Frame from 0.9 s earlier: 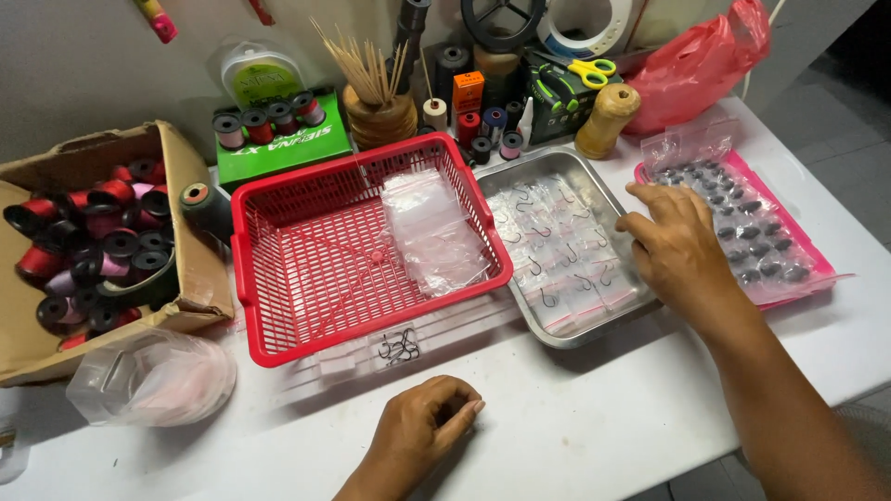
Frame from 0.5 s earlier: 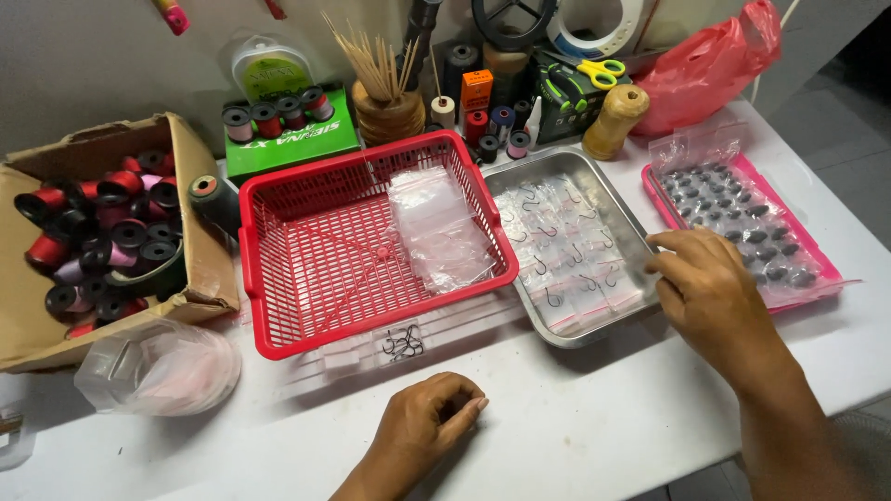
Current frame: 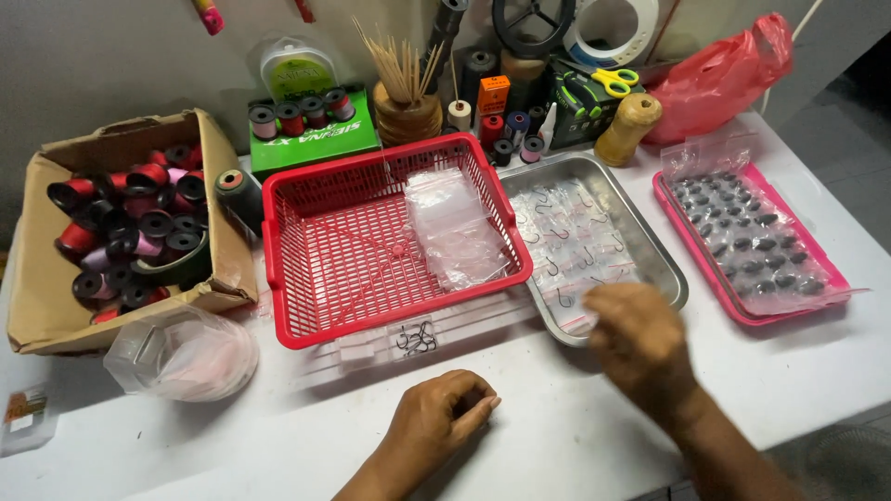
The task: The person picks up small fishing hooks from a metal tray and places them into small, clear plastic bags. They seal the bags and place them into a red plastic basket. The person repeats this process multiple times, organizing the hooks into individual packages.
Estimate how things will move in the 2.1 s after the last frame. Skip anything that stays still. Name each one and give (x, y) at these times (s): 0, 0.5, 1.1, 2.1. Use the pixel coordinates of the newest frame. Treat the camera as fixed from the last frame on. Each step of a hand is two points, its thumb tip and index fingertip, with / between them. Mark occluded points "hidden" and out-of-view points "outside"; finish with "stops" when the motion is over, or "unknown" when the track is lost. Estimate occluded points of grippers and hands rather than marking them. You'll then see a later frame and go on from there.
left hand: (495, 402)/(489, 405) (473, 419)/(472, 410) (490, 418)/(482, 418) (508, 426)/(502, 440)
right hand: (599, 318)/(588, 305) (424, 407)/(420, 366) (455, 400)/(453, 366) (483, 436)/(468, 391)

